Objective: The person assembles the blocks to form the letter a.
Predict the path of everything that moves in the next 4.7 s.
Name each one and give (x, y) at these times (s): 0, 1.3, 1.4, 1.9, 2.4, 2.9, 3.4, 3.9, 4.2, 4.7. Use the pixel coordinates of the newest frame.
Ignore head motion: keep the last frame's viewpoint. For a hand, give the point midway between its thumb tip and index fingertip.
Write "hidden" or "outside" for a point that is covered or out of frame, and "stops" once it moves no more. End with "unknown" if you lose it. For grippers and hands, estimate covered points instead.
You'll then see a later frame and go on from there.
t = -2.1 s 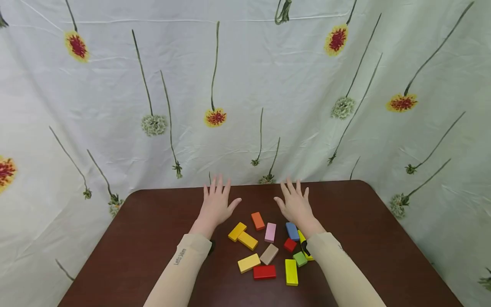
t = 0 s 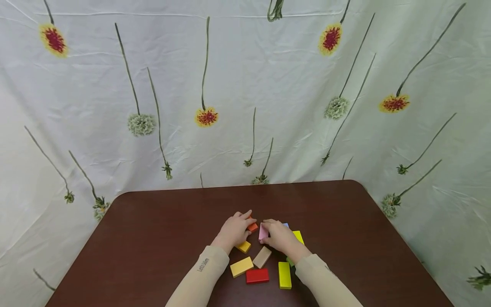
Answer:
orange block: (252, 227) (247, 218) (247, 217) (247, 217) (247, 215) (246, 213) stops
pink block: (263, 231) (261, 216) (261, 216) (258, 213) stops
left hand: (244, 226) (236, 218) stops
right hand: (251, 233) (255, 220) (255, 219) (252, 217) (254, 219) (252, 219) (251, 219) (251, 219) (258, 212) (279, 218)

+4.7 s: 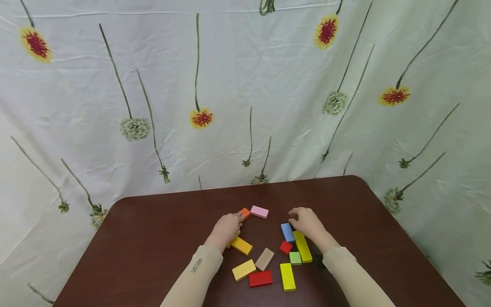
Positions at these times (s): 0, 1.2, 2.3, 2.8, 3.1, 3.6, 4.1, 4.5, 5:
long bright yellow block: (302, 246) (304, 242) (274, 223) stops
right hand: (280, 218) (293, 242) (264, 223) (265, 226) (264, 225) (264, 225) (267, 225) (275, 246) (272, 248)

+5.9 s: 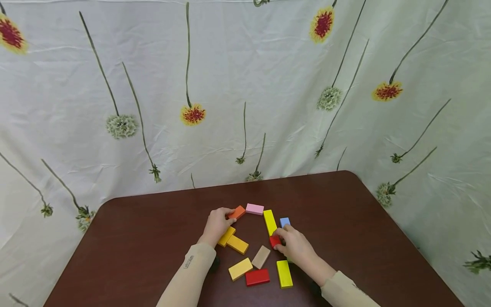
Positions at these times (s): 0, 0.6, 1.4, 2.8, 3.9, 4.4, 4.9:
right hand: (264, 243) (264, 243) (267, 243) (260, 231) (260, 236) (261, 234) (263, 232)

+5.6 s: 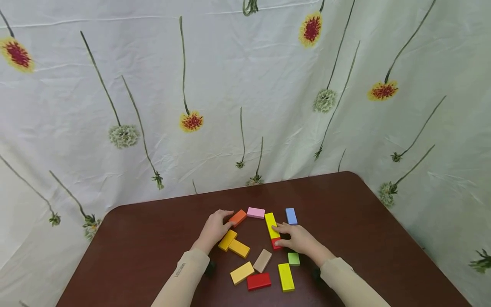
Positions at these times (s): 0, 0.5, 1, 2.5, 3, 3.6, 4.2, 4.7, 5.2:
golden yellow block: (239, 248) (241, 248) (242, 248) (262, 244) stops
golden yellow block: (228, 240) (228, 240) (228, 240) (228, 240) (228, 240) (228, 240) (229, 241) (239, 245) (241, 249)
left hand: (225, 218) (231, 243) (232, 247) (253, 248) (253, 246) (219, 233) (221, 243) (230, 246) (233, 250)

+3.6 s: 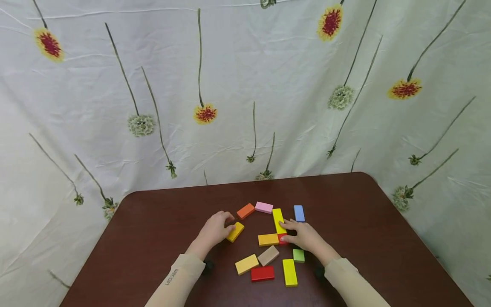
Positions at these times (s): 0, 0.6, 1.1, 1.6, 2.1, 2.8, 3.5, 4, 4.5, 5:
golden yellow block: (236, 232) (236, 232) (246, 238) stops
pale yellow block: (247, 264) (247, 264) (247, 264) (247, 264) (247, 264) (247, 264) (245, 264) (231, 255) (232, 257) (232, 259)
left hand: (227, 225) (228, 234) (237, 238) (240, 241) (240, 240) (239, 252) (235, 267) (221, 257) (224, 254) (224, 259)

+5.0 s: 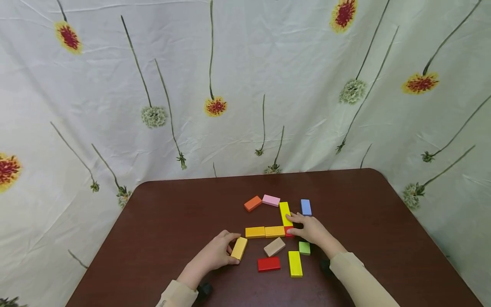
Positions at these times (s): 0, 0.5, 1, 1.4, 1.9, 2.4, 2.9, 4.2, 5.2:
red rectangular block: (269, 264) (269, 264) (269, 264) (269, 264) (269, 264) (269, 264) (269, 264) (264, 266) (251, 266)
left hand: (231, 249) (232, 249) (233, 248) (234, 244) (237, 239) stops

